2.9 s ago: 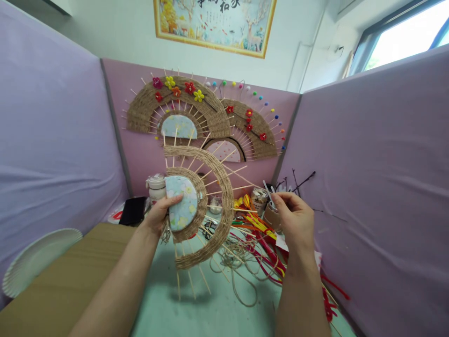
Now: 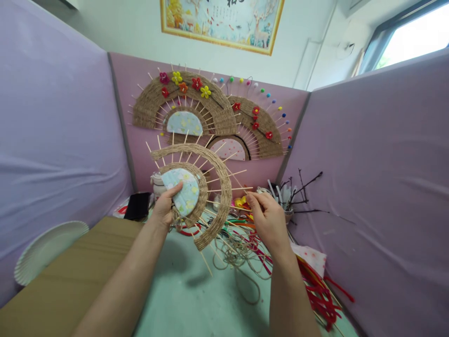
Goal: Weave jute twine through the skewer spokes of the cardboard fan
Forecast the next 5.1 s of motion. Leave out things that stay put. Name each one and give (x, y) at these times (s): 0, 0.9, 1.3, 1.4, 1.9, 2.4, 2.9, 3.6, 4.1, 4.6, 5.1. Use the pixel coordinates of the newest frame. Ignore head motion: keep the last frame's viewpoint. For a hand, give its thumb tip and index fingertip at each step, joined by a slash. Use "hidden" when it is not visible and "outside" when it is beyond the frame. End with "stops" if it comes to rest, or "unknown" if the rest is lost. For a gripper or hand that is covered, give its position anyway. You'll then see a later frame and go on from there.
woven jute fan with skewer spokes and blue center: (196, 185) (191, 179) (188, 175) (189, 175) (204, 184) (205, 183) (195, 175) (189, 172) (186, 170) (185, 168) (181, 167)
jute twine strand: (243, 192) (235, 195) (237, 192) (236, 192) (246, 201) (251, 194) (248, 192) (256, 189) (256, 189) (240, 196) (242, 196)
left hand: (184, 185)/(187, 180) (181, 183)/(183, 176) (178, 182)/(180, 175) (178, 182)/(180, 175) (193, 186)/(198, 182) (197, 198)/(196, 196) (191, 190)/(192, 185) (188, 187)/(188, 182) (185, 184)/(184, 176) stops
right hand: (248, 195)/(242, 196) (239, 199)/(233, 198) (242, 197)/(235, 197) (244, 195)/(235, 199) (241, 203)/(239, 202) (251, 194)/(249, 193) (252, 196)/(250, 196) (262, 196)/(260, 194) (270, 191)/(259, 193) (264, 189)/(242, 197) (258, 190)/(241, 195)

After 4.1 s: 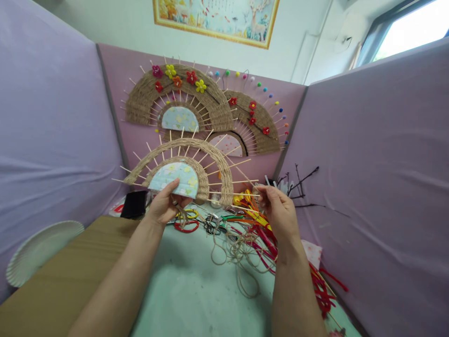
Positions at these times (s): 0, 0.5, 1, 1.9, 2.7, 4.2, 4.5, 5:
woven jute fan with skewer spokes and blue center: (182, 168) (181, 166) (177, 164) (168, 161) (175, 164) stops
jute twine strand: (253, 185) (237, 192) (238, 192) (232, 198) (249, 213) (233, 199) stops
left hand: (181, 181)/(180, 174) (179, 180)/(179, 172) (178, 179)/(179, 172) (172, 175)/(170, 167) (176, 179)/(174, 172) stops
right hand: (266, 187)/(256, 189) (260, 184)/(239, 193) (255, 186)/(237, 191) (232, 196)/(231, 198) (243, 192)/(253, 205) (235, 188)/(232, 200) (236, 188)/(237, 203) (232, 194)/(236, 204)

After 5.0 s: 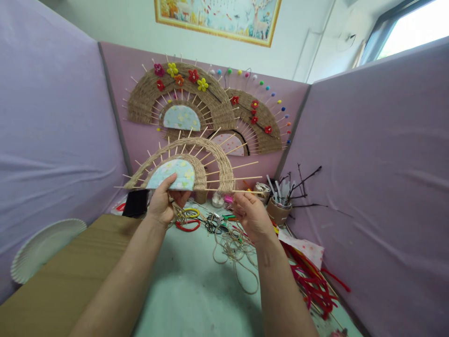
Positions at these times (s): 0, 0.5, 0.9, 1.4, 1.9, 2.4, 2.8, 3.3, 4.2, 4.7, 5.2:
woven jute fan with skewer spokes and blue center: (179, 164) (192, 171) (191, 172) (191, 177) (199, 187) (202, 191) (200, 197) (204, 210) (199, 191) (204, 184) (207, 188)
jute twine strand: (234, 198) (245, 197) (251, 198) (252, 203) (245, 207) (245, 203) (247, 210) (261, 223) (247, 197) stops
left hand: (177, 176)/(178, 171) (183, 183)/(183, 177) (183, 184)/(181, 179) (182, 189)/(181, 186) (184, 193)/(187, 187) (187, 197)/(190, 189) (185, 201)/(188, 191) (184, 211)/(193, 196) (189, 206)/(191, 199) (190, 183)/(190, 182) (194, 187)/(192, 187)
right hand: (234, 193)/(239, 203) (248, 189)/(248, 195) (259, 190)/(259, 195) (259, 198)/(259, 201) (247, 201)/(249, 206) (244, 200)/(244, 204) (252, 202)/(256, 208) (265, 211)/(266, 211) (245, 197)/(245, 201) (243, 198)/(242, 199) (244, 198)/(242, 199)

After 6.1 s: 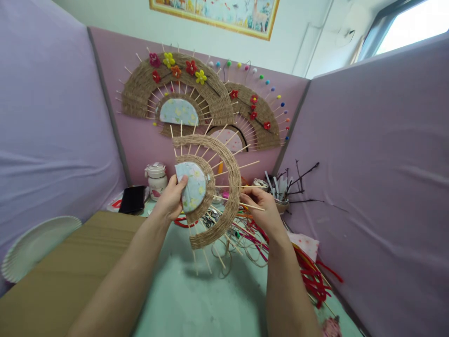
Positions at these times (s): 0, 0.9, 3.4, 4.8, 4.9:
woven jute fan with skewer spokes and blue center: (206, 189) (196, 199) (191, 187) (199, 210) (199, 210)
jute twine strand: (243, 193) (243, 202) (226, 241) (247, 207) (249, 207)
left hand: (190, 175)/(187, 174) (183, 177)/(187, 174) (180, 172)/(185, 173) (193, 189)/(196, 183) (193, 190)/(196, 184)
right hand: (239, 194)/(237, 197) (250, 195)/(257, 202) (237, 228)/(233, 208) (248, 203)/(255, 208) (251, 203)/(257, 206)

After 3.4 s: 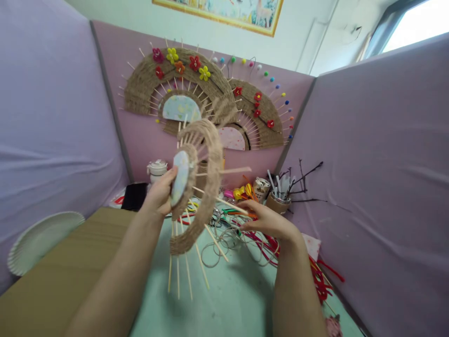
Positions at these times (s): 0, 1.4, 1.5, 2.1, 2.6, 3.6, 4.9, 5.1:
woven jute fan with skewer spokes and blue center: (193, 184) (201, 207) (201, 207) (201, 212) (204, 214) (205, 228) (210, 238) (214, 243)
jute twine strand: (228, 239) (250, 205) (252, 205) (265, 201) (255, 192) (270, 202) (270, 195) (279, 198)
left hand: (183, 170)/(188, 170) (196, 186)/(198, 180) (195, 187)/(198, 181) (196, 190)/(200, 184) (199, 190)/(203, 184) (204, 203)/(211, 194) (210, 206)/(218, 201) (215, 210)/(222, 206)
right hand: (239, 226)/(235, 206) (251, 201)/(258, 207) (253, 201)/(259, 205) (268, 197)/(271, 196) (259, 188)/(260, 193) (275, 194)/(278, 198) (276, 186)/(276, 189) (287, 187)/(284, 188)

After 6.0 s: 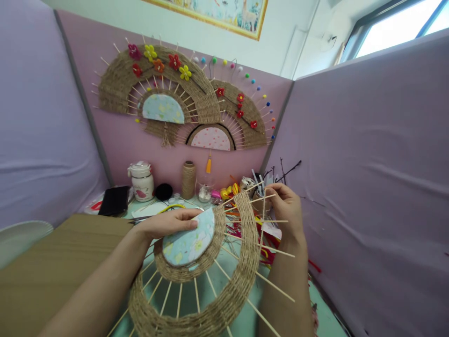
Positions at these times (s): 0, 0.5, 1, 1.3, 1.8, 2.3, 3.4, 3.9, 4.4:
woven jute fan with skewer spokes and blue center: (198, 260) (200, 268) (199, 281) (192, 280) (188, 269) (195, 258) (191, 241) (195, 229) (197, 223)
jute twine strand: (265, 204) (255, 197) (261, 213) (255, 216) (252, 200) (249, 195) (257, 190) (257, 184) (244, 189)
left hand: (200, 224)/(210, 221) (203, 229)/(213, 226) (205, 246)/(214, 241) (201, 244)/(209, 237) (190, 228)/(202, 221) (196, 221)/(208, 213) (193, 209)/(201, 202) (190, 198)/(196, 190) (190, 195)/(194, 187)
right hand: (266, 189)/(265, 192) (253, 193)/(254, 196) (261, 209)/(263, 212) (258, 209)/(259, 214) (261, 202)/(256, 203) (251, 196)/(245, 193) (261, 190)/(260, 194) (271, 183)/(257, 186) (270, 183)/(244, 192)

